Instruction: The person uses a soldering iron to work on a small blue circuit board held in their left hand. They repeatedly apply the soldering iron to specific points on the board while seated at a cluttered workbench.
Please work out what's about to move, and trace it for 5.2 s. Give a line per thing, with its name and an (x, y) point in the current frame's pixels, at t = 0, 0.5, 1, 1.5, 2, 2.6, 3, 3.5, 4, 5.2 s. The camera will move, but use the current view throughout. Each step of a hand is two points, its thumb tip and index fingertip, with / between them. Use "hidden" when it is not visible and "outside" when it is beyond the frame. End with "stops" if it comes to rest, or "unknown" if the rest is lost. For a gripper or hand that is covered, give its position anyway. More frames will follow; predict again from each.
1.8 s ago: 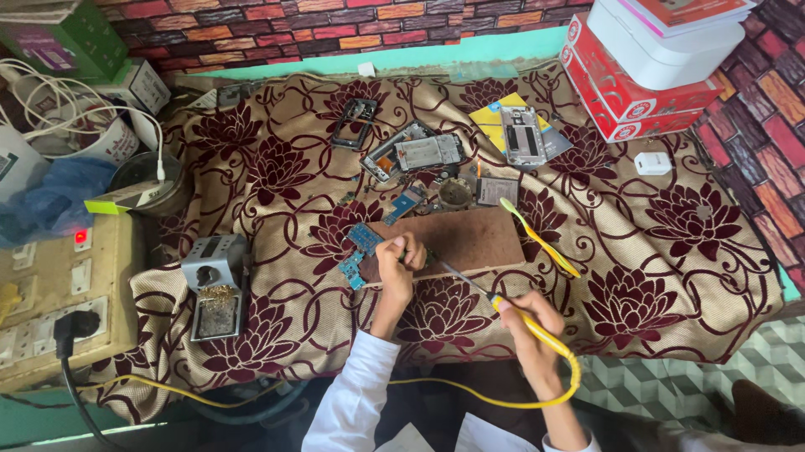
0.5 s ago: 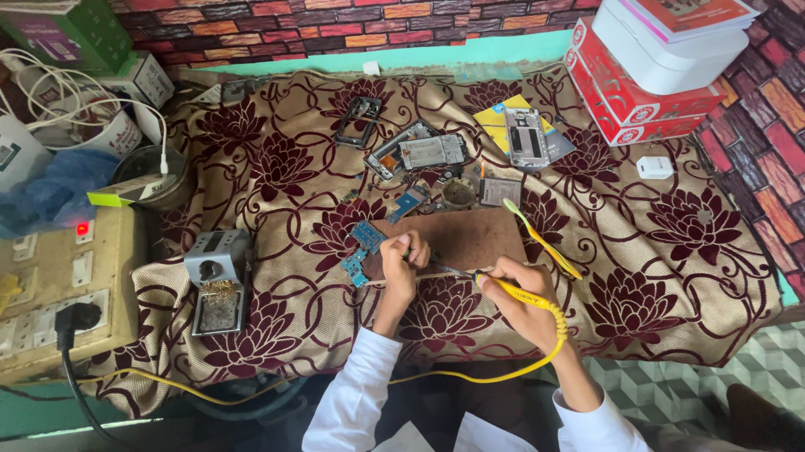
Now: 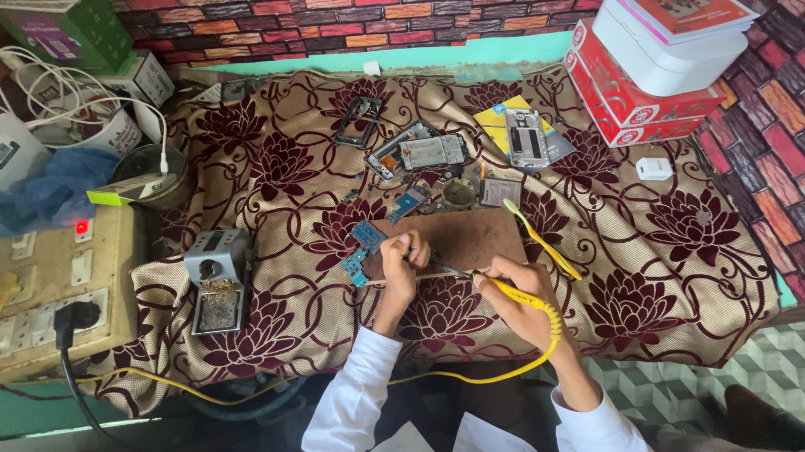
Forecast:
right hand: (479, 279)/(494, 287) (484, 267)/(499, 278) (472, 271)/(490, 277) (484, 259)/(501, 269) (478, 262)/(494, 272) (476, 262)/(493, 270) (475, 257)/(492, 265) (462, 258)/(477, 262) (468, 255)/(481, 262) (475, 263)/(490, 271)

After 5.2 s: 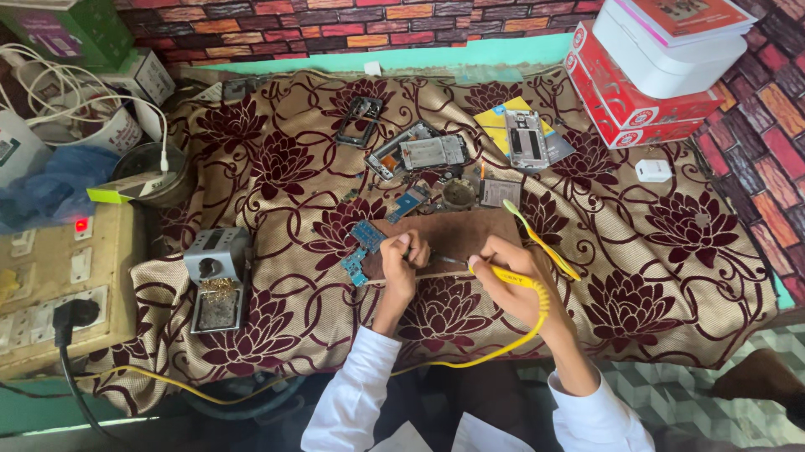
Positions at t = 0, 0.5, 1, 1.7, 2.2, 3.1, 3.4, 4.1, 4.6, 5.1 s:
right hand: (474, 263)/(490, 271) (477, 271)/(489, 278) (477, 267)/(489, 278) (476, 263)/(491, 274) (477, 259)/(491, 272) (483, 256)/(496, 271) (482, 258)/(497, 273) (488, 256)/(499, 271) (491, 260)/(500, 275) (497, 255)/(506, 272)

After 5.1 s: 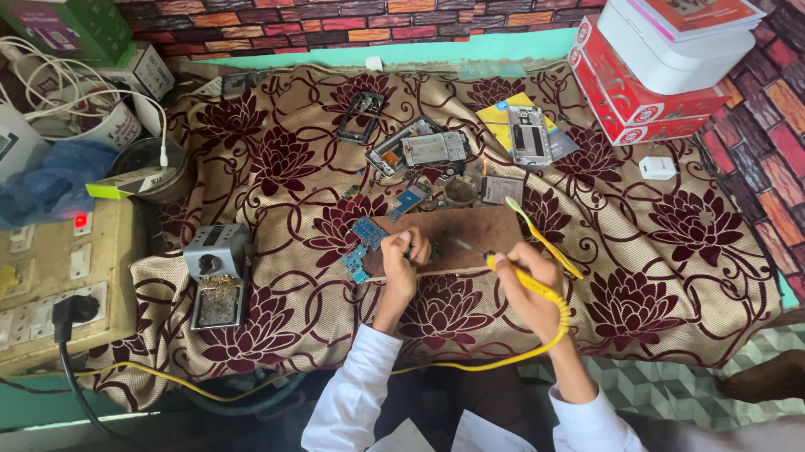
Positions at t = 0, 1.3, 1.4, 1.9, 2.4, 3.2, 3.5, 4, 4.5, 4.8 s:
right hand: (501, 256)/(509, 272) (501, 196)/(509, 209) (502, 197)/(509, 210) (506, 237)/(512, 253) (506, 259)/(516, 276) stops

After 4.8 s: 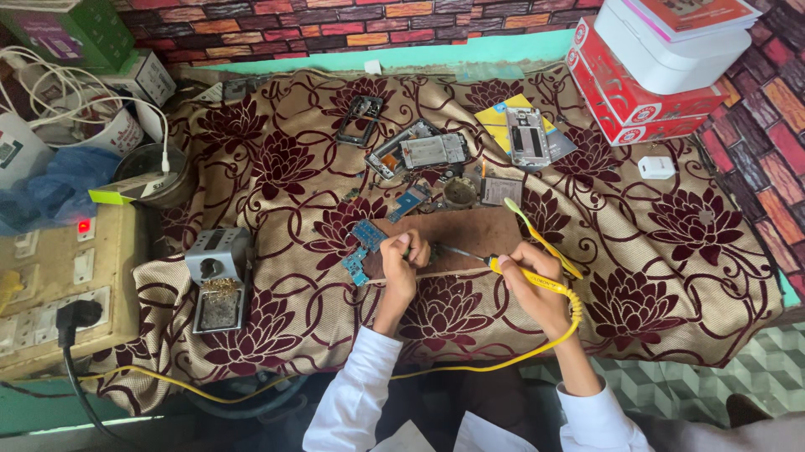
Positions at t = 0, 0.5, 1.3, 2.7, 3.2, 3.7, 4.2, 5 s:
right hand: (503, 260)/(512, 277) (504, 263)/(514, 280) (502, 279)/(510, 294) (498, 281)/(509, 296) (499, 282)/(509, 296) (511, 268)/(518, 285) (502, 265)/(512, 281) (505, 266)/(513, 283)

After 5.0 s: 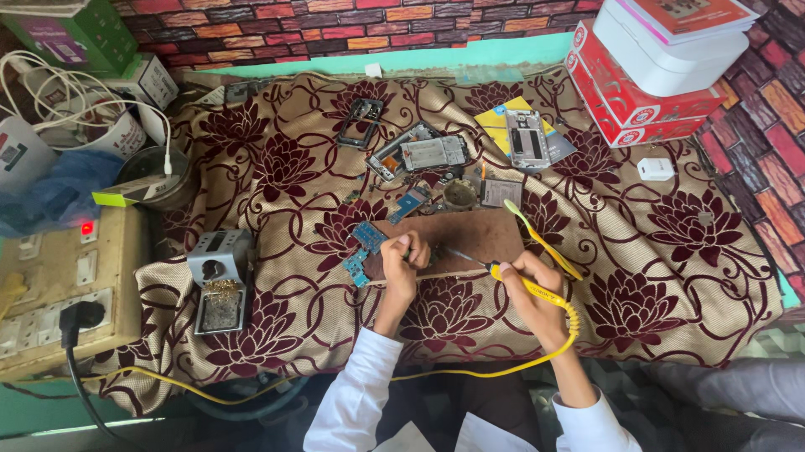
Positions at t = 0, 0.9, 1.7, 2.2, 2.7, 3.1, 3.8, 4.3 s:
right hand: (504, 266)/(512, 283) (507, 267)/(517, 285) (519, 240)/(523, 257) (493, 198)/(502, 210) (496, 199)/(504, 212) (504, 203)/(513, 215) (492, 214)/(499, 226) (488, 218)/(496, 229)

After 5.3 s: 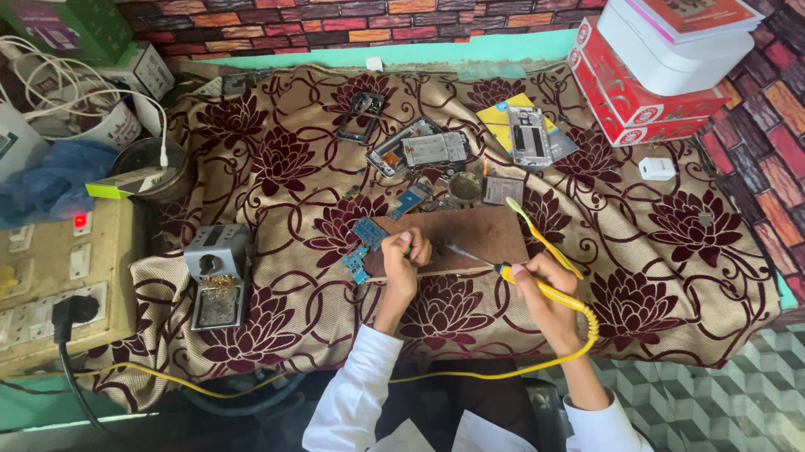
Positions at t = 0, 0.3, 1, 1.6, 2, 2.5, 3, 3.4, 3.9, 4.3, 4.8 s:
right hand: (515, 268)/(523, 286) (512, 266)/(521, 284) (507, 267)/(517, 283) (514, 265)/(522, 283) (513, 263)/(521, 280) (512, 265)/(520, 282) (511, 274)/(518, 290) (499, 272)/(508, 288) (501, 266)/(510, 282) (500, 259)/(515, 274) (503, 242)/(517, 256)

